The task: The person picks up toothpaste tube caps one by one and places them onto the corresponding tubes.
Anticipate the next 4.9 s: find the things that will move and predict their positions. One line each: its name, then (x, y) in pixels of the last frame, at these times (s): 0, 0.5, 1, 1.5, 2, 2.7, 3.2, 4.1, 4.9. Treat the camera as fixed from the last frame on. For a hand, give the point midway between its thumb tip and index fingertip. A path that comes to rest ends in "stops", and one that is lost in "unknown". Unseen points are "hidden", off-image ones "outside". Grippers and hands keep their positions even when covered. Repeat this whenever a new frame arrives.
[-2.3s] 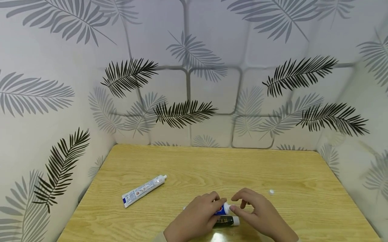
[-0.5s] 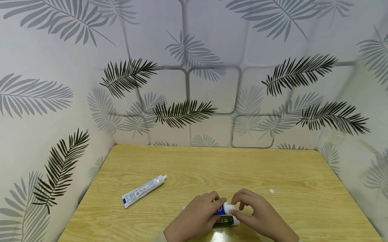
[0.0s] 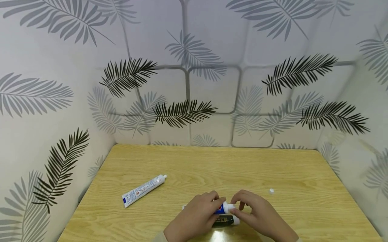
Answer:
blue and green toothpaste tube: (219, 210) (219, 209) (218, 210) (218, 209) (218, 207) (211, 203) (211, 203) (211, 206) (198, 207)
small white toothpaste cap: (232, 207) (231, 206) (230, 206) (231, 206) (230, 204) (223, 201) (222, 201) (223, 206) (223, 205)
left hand: (222, 200) (221, 199) (221, 199) (222, 199) (221, 198) (213, 195) (214, 195) (214, 198) (204, 194)
right hand: (228, 200) (227, 201) (226, 200) (226, 201) (226, 199) (228, 201) (229, 202) (231, 202) (240, 194)

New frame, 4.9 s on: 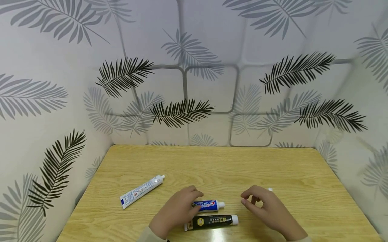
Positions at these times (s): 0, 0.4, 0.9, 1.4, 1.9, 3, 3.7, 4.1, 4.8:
white toothpaste tube: (141, 191) (141, 191) (141, 191) (141, 191) (152, 185) (154, 183) (157, 183) (165, 181) (181, 185)
small white toothpaste cap: (270, 189) (270, 189) (270, 189) (270, 189) (270, 189) (268, 191) (266, 191) (265, 192) (258, 190)
left hand: (203, 194) (193, 189) (177, 185) (166, 179) (161, 178) (158, 179) (162, 180) (169, 177) (184, 180)
right hand: (238, 193) (243, 190) (253, 184) (259, 184) (260, 182) (262, 187) (262, 187) (260, 188) (252, 183)

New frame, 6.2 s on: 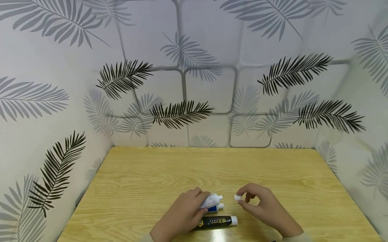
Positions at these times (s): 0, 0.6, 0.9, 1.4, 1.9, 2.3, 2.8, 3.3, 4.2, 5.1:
white toothpaste tube: (210, 202) (215, 206) (217, 207) (217, 208) (217, 209) stops
small white toothpaste cap: (238, 198) (233, 202) (232, 204) (232, 205) (233, 206) stops
left hand: (209, 195) (215, 198) (216, 200) stops
right hand: (235, 193) (230, 196) (229, 198) (228, 198) (228, 200) stops

